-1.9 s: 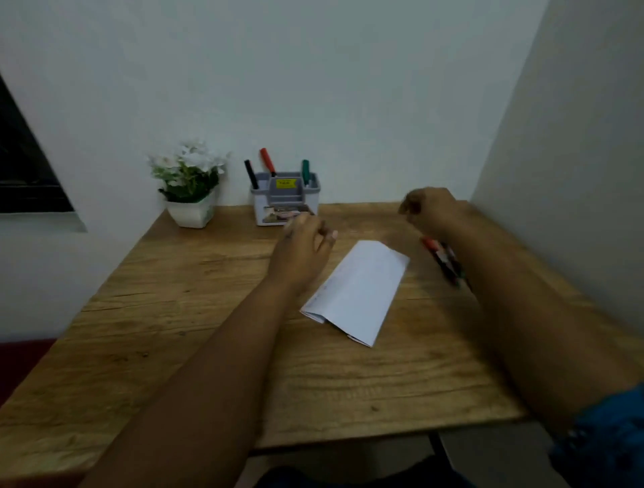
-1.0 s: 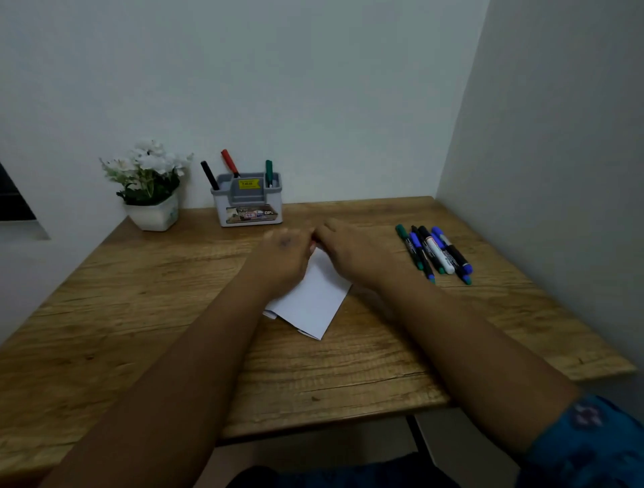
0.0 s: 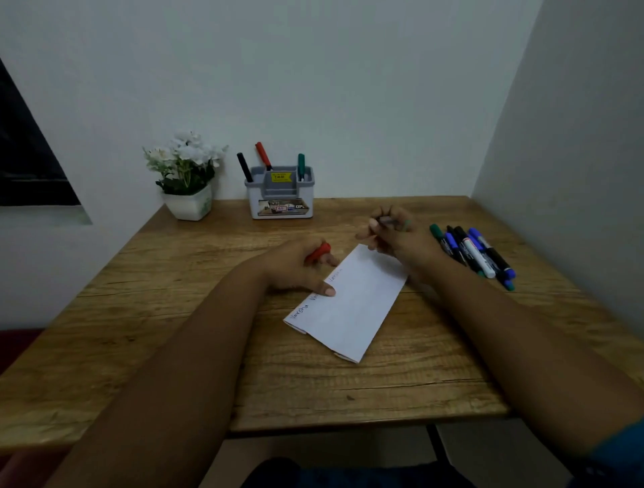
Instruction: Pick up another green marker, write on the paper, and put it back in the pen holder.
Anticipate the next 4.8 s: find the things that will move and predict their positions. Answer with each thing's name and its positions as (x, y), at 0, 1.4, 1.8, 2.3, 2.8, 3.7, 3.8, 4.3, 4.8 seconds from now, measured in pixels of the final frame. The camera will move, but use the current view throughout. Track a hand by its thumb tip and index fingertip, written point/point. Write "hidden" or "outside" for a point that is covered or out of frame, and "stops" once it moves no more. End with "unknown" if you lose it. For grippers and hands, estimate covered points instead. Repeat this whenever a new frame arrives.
red marker cap: (318, 253) (316, 256) (322, 253) (320, 252) (320, 253) (320, 253) (319, 254) (320, 253) (310, 221)
left hand: (338, 291)/(333, 263) (332, 295)/(324, 269) (335, 284)/(324, 265) (333, 284)/(323, 266) (334, 284)/(325, 267) (332, 284)/(324, 268) (332, 285)/(323, 269) (332, 284)/(323, 268) (317, 224)/(315, 221)
right hand: (370, 221)/(369, 220) (355, 243)/(352, 246) (357, 253)/(350, 254) (356, 258)/(350, 259) (355, 255)/(351, 257) (355, 252)/(353, 255) (357, 250)/(356, 255) (358, 251)/(357, 256) (375, 205)/(363, 216)

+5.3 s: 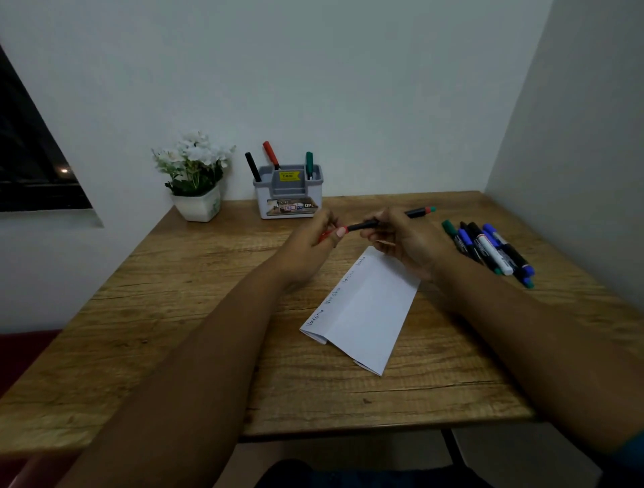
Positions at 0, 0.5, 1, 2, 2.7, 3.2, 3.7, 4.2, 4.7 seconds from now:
red marker: (380, 220) (362, 221) (337, 236) (284, 160) (273, 179) stops
red marker cap: (326, 234) (323, 228) (305, 231) (281, 141) (266, 166) stops
green marker: (460, 244) (460, 244) (460, 244) (460, 244) (460, 244) (460, 244) (429, 228) (348, 238) (405, 212)
green marker cap: (450, 228) (450, 228) (450, 228) (450, 228) (450, 228) (450, 228) (412, 216) (365, 228) (308, 242)
left hand: (343, 229)/(345, 230) (346, 226)/(348, 219) (330, 235)/(325, 234) (277, 205)/(259, 199) (295, 213)/(280, 204) (354, 245)/(345, 227) (344, 243)/(352, 238) (345, 240)/(342, 243) (337, 239)/(318, 251)
right hand: (375, 214)/(363, 222) (377, 206)/(381, 215) (348, 235)/(353, 242) (288, 171)/(292, 114) (314, 167)/(285, 130) (472, 226)/(465, 223) (430, 227)/(428, 213) (347, 240)/(333, 238) (410, 215)/(386, 183)

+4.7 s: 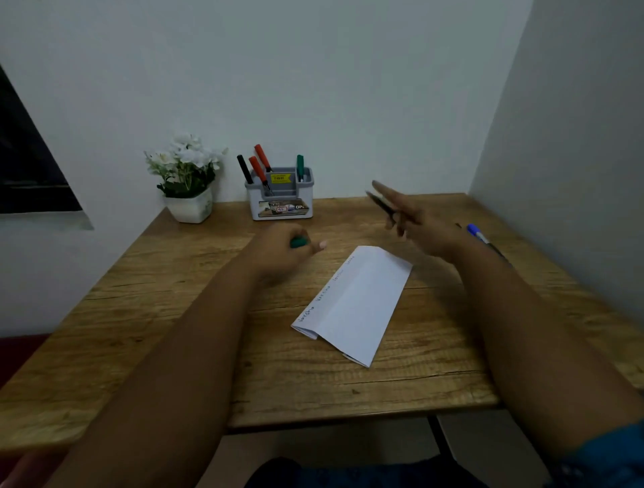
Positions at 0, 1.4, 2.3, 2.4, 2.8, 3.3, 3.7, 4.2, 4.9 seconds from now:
folded white paper: (356, 303) (354, 322) stops
green marker: (392, 213) (391, 233) (391, 235) (396, 229) stops
green marker cap: (299, 242) (332, 259) stops
left hand: (327, 239)/(309, 251) (355, 276)/(352, 262) stops
right hand: (397, 216)/(373, 186) (363, 257)/(359, 257) (363, 259)/(360, 259) (366, 250)/(364, 253) stops

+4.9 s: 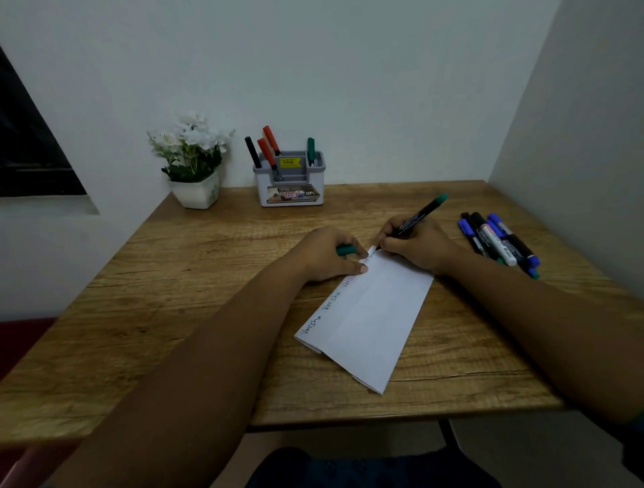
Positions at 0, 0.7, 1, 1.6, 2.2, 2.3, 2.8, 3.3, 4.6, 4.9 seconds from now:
green marker: (413, 220) (412, 220) (410, 221) (412, 220) (414, 218) (413, 218) (413, 218) (420, 197) (347, 211) (320, 230)
green marker cap: (346, 250) (347, 253) (348, 252) (348, 253) (348, 252) (348, 253) (348, 252) (343, 218) (316, 210) (294, 217)
left hand: (367, 267)/(367, 254) (368, 265)/(371, 251) (367, 266)/(371, 252) (367, 266)/(371, 252) (367, 266)/(370, 251) (368, 267)/(370, 252) (369, 266)/(371, 252) (337, 215)/(343, 218) (337, 206)/(328, 214) (311, 223)/(306, 219)
right hand: (383, 241)/(380, 244) (384, 238)/(379, 242) (381, 240)/(378, 243) (383, 242)/(381, 246) (385, 236)/(382, 241) (385, 236)/(382, 241) (383, 237)/(383, 244) (405, 185)/(387, 200) (360, 209)/(393, 169) (318, 228)/(317, 224)

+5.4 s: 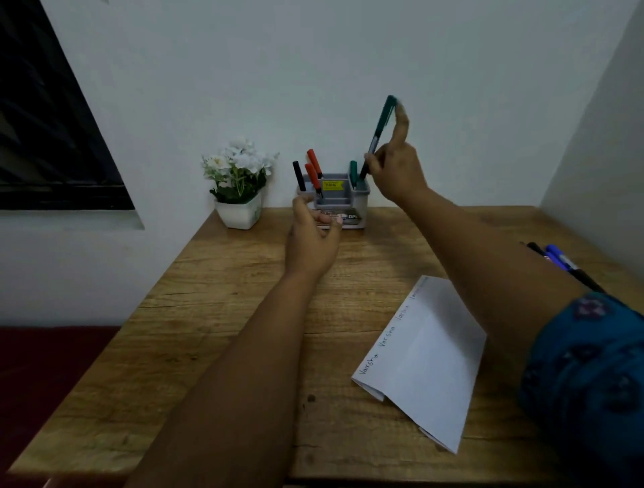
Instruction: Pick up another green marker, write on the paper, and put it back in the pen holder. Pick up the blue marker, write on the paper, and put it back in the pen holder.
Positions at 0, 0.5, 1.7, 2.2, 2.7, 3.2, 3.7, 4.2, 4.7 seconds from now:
folded white paper: (426, 354) (426, 354) (426, 354) (426, 354) (426, 354) (426, 354) (426, 354) (422, 322) (423, 317)
green marker: (375, 141) (361, 182) stops
green marker cap: (385, 115) (360, 167) stops
blue marker: hidden hidden (551, 282) (464, 259) (436, 268) (450, 273) (472, 214) (432, 288) (447, 291)
blue marker cap: hidden hidden (533, 260) (433, 252) (418, 260) (400, 269) (386, 281) (371, 293) (357, 294)
left hand: (337, 218)/(315, 195) (353, 232)/(335, 210) (422, 269)/(423, 258) (426, 259)/(429, 225) (419, 265)/(409, 277) (426, 263)/(385, 284) (381, 249)/(381, 267) (398, 333)/(409, 290) (378, 320)/(387, 303)
right hand: (369, 156)/(400, 105) (359, 173)/(356, 155) (523, 268)/(538, 268) (448, 257)/(438, 249) (420, 270)/(418, 270) (424, 266)/(406, 247) (450, 241)/(453, 229) (406, 287)/(409, 272) (395, 309)/(390, 302)

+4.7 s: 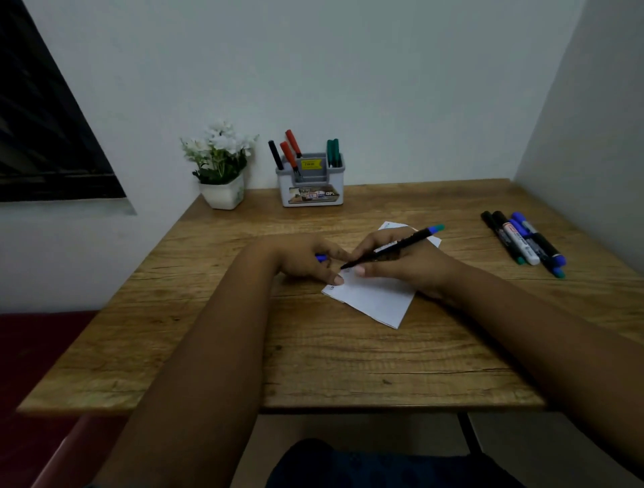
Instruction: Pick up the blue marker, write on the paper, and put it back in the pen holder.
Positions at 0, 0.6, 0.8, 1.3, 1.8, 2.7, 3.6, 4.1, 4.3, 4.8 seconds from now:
blue marker: (393, 248) (388, 253) (387, 258) (377, 248) (376, 250) (381, 247) (379, 244) stops
left hand: (345, 282)/(354, 268) (342, 282)/(354, 260) (338, 280)/(354, 259) (328, 285)/(352, 259) stops
right hand: (356, 270)/(353, 265) (348, 279)/(340, 278) (348, 279)/(333, 279) (347, 281)/(346, 282) (344, 284)/(345, 284) (349, 281)/(351, 282) (350, 276)/(345, 276) stops

